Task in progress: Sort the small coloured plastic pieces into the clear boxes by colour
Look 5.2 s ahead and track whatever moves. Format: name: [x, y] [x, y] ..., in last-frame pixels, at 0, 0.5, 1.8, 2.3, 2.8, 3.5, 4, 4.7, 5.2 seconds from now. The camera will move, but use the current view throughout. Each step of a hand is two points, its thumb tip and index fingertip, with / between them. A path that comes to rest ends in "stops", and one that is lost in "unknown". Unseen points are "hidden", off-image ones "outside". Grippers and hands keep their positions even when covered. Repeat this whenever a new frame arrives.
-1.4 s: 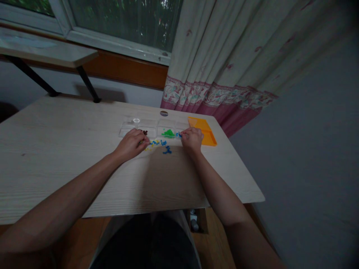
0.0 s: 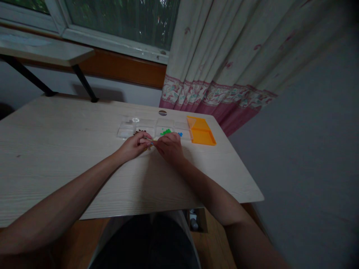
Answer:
small blue plastic piece: [153, 142] [174, 132] hidden hidden hidden hidden hidden hidden hidden
small blue plastic piece: hidden hidden hidden hidden hidden hidden [152, 141] [171, 134] [179, 134]
left hand: [152, 144]/[151, 140] [145, 141]/[148, 140] [148, 145]/[151, 144] [148, 144]/[150, 143] [145, 143]/[147, 143] [148, 144]/[146, 144] [150, 138]/[148, 142] [139, 136]/[138, 137] [137, 142]/[137, 142]
right hand: [155, 145]/[153, 145] [175, 132]/[173, 132] [168, 135]/[167, 135] [163, 137]/[163, 138] [162, 139]/[161, 139] [161, 140]/[159, 140] [153, 144]/[150, 138] [171, 133]/[170, 134] [182, 131]/[180, 132]

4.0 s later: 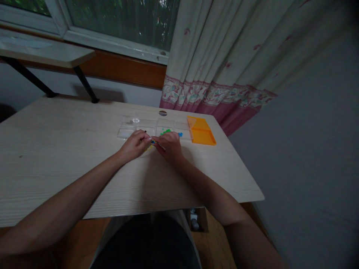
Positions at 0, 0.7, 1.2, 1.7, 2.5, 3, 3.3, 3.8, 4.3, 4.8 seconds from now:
small blue plastic piece: [153, 141] [171, 134] [179, 134] [180, 134] hidden hidden hidden hidden hidden hidden
small blue plastic piece: hidden hidden hidden hidden [153, 141] [152, 143] [152, 143] [177, 133] hidden hidden
left hand: [151, 138]/[149, 142] [139, 136]/[139, 138] [137, 142]/[138, 142] [140, 142]/[138, 143] [152, 141]/[149, 142] [152, 142]/[151, 137] [151, 141]/[151, 137] [148, 141]/[150, 138] [150, 144]/[151, 141] [152, 148]/[154, 142]
right hand: [153, 144]/[151, 138] [171, 134]/[171, 134] [182, 131]/[181, 132] [182, 131]/[180, 132] [154, 147]/[152, 143] [154, 146]/[152, 145] [156, 143]/[155, 143] [179, 132]/[178, 133] [168, 139]/[167, 138] [164, 144]/[162, 141]

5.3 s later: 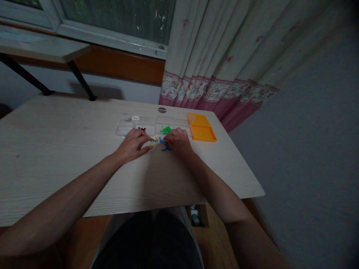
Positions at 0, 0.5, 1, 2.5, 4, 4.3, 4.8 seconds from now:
small blue plastic piece: [164, 140] [173, 132] [182, 129] hidden hidden hidden hidden
small blue plastic piece: hidden hidden hidden [165, 142] [181, 130] hidden hidden
right hand: [166, 141]/[165, 139] [173, 132]/[171, 131] [184, 127]/[182, 127] [166, 144]/[165, 144] [183, 128]/[181, 128] [174, 132]/[173, 131] [164, 143]/[163, 143]

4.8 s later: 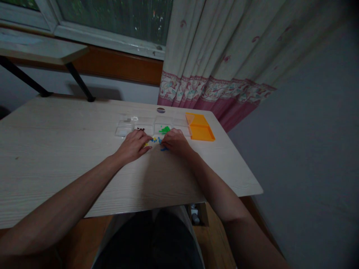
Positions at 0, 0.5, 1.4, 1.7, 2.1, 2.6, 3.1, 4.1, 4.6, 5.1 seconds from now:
small blue plastic piece: [162, 143] [180, 131] hidden hidden hidden hidden hidden hidden hidden hidden
small blue plastic piece: hidden hidden [157, 142] [158, 142] [178, 131] hidden hidden hidden hidden hidden
left hand: [151, 148]/[153, 140] [150, 148]/[154, 142] [152, 149]/[154, 145] [153, 152]/[155, 148] [152, 150]/[152, 149] [151, 143]/[151, 143] [151, 142]/[150, 143] [150, 143]/[152, 141] stops
right hand: [163, 143]/[162, 143] [181, 128]/[180, 129] [158, 145]/[156, 144] [160, 142]/[159, 142] [179, 129]/[179, 129] [161, 139]/[158, 136] [153, 145]/[152, 144] [171, 132]/[170, 131] [162, 143]/[161, 141] [159, 143]/[159, 142]

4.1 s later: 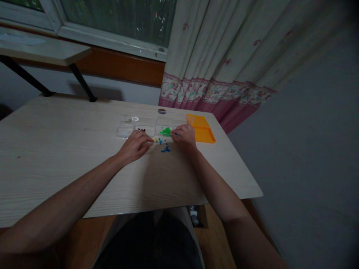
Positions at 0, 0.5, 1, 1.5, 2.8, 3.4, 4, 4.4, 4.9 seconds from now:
small blue plastic piece: hidden hidden hidden hidden [161, 140] [180, 131] hidden hidden hidden
left hand: [151, 144]/[153, 142] [151, 144]/[154, 142] [150, 144]/[154, 142] [151, 145]/[154, 142] [152, 146]/[155, 143] [151, 145]/[154, 142] [153, 149]/[155, 144] [155, 152]/[156, 146] [154, 146]/[155, 148]
right hand: [172, 133]/[171, 133] [163, 144]/[161, 142] [160, 144]/[160, 143] [160, 144]/[159, 142] [164, 140]/[163, 140] [182, 128]/[180, 128] [165, 152]/[163, 149] [163, 150]/[162, 150] [158, 147]/[156, 147]

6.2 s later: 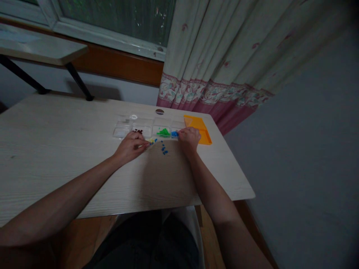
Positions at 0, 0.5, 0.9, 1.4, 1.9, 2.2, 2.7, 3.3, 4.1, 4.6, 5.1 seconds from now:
small blue plastic piece: [150, 143] [152, 144] [151, 143] [178, 132] hidden hidden hidden hidden hidden hidden hidden
small blue plastic piece: hidden hidden hidden hidden hidden hidden [150, 142] [150, 141] [180, 133] hidden hidden
right hand: [180, 130]/[179, 133] [157, 144]/[155, 141] [154, 146]/[152, 144] [180, 130]/[179, 130] [181, 130]/[180, 131] [178, 130]/[177, 130] [151, 146]/[149, 143] [154, 144]/[151, 143] [182, 131]/[180, 130] [175, 133]/[172, 129] [163, 140]/[160, 136]

